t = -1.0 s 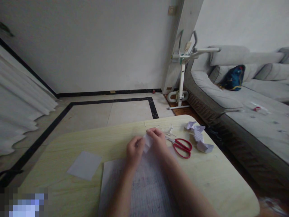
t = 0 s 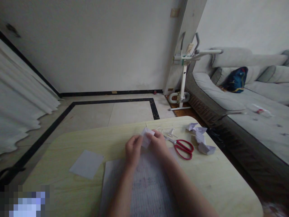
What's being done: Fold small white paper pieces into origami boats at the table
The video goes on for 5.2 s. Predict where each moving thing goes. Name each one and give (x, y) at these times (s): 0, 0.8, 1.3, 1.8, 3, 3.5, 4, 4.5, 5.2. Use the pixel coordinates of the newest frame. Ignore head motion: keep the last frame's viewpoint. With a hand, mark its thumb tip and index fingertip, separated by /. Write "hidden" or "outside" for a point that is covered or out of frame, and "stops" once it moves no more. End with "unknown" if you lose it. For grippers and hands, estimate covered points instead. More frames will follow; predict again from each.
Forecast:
small folded white paper: (147, 137) (146, 135) (142, 140) (141, 141) (138, 137) (138, 139) (138, 140) (139, 137) (140, 138)
left hand: (143, 137)/(144, 138) (142, 136)/(143, 137) (139, 135)/(140, 136) (137, 135)/(138, 135) (139, 135)/(139, 139) (134, 135)/(136, 138) (132, 134)/(133, 136) (137, 134)/(138, 141) (137, 134)/(139, 138)
right hand: (147, 134)/(147, 136) (145, 135)/(146, 137) (141, 139)/(139, 140) (141, 140)/(142, 144) (142, 139)/(145, 144) (141, 141)/(145, 144) (142, 141)/(146, 144) stops

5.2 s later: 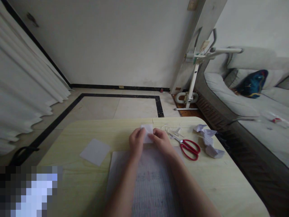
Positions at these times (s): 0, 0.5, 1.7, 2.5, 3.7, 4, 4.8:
left hand: (144, 129)/(145, 133) (140, 129)/(141, 130) (140, 128)/(140, 128) (139, 128)/(138, 129) (140, 127)/(140, 128) (141, 128)/(140, 128) (146, 130)/(144, 126)
right hand: (149, 134)/(152, 138) (149, 136)/(152, 140) (159, 130)/(161, 120) (170, 124)/(174, 135) (176, 123)/(164, 121) (152, 132)/(150, 129) (153, 131)/(152, 124)

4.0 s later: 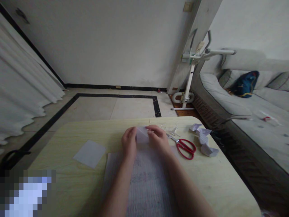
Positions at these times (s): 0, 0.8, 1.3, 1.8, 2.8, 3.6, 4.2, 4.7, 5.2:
small folded white paper: (142, 134) (146, 134) (145, 132) (144, 132) (147, 132) (146, 138) (149, 136) stops
left hand: (137, 128)/(136, 128) (142, 130)/(140, 127) (142, 130)/(140, 127) (144, 130)/(143, 127) (147, 131)/(146, 129) (145, 131)/(146, 130) (149, 132)/(150, 131) stops
right hand: (148, 132)/(147, 129) (149, 131)/(148, 124) (146, 134)/(145, 128) (146, 134)/(142, 130) (144, 136)/(145, 127) (149, 131)/(147, 130) (150, 131)/(149, 132) (152, 129)/(151, 131) (153, 129)/(152, 131)

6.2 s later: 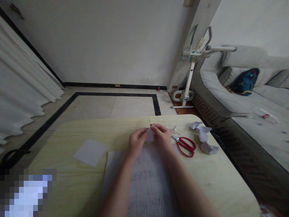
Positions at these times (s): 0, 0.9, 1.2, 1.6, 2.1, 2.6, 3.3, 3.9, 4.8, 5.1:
right hand: (152, 127)/(151, 126) (152, 127)/(151, 127) (152, 127)/(151, 127) (153, 126)/(151, 127) (152, 127)/(152, 127) (152, 127)/(153, 130) (150, 129)/(150, 131) (151, 129)/(152, 132) (151, 128)/(151, 128) (152, 128)/(151, 130)

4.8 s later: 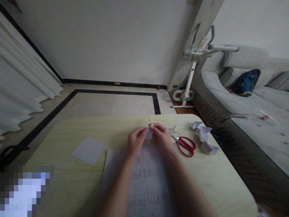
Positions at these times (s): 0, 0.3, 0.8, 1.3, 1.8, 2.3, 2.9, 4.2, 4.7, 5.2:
right hand: (152, 127)/(151, 127) (152, 127)/(151, 129) (151, 127)/(152, 128) (153, 125)/(152, 128) (152, 126)/(152, 131) (151, 127)/(151, 130) (151, 127)/(150, 130) (153, 125)/(151, 128) (155, 125)/(151, 126) (160, 123)/(154, 123)

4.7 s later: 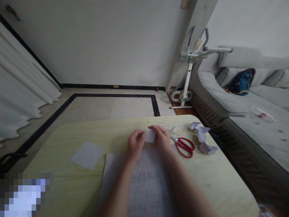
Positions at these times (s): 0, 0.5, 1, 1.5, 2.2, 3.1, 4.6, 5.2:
small folded white paper: (150, 136) (151, 134) (144, 129) (151, 131) (152, 133) (148, 134) (145, 134) (144, 132)
left hand: (146, 133)/(147, 134) (146, 133)/(146, 133) (140, 130)/(141, 131) (147, 132)/(147, 133) (147, 133)/(148, 134) (146, 131)/(148, 130) (145, 132)/(144, 130) (143, 130)/(144, 130)
right hand: (153, 127)/(149, 128) (158, 125)/(153, 125) (156, 127)/(153, 122) (150, 129)/(149, 130) (153, 126)/(153, 130) (152, 128)/(150, 130) (151, 130)/(149, 129) (152, 129)/(151, 127)

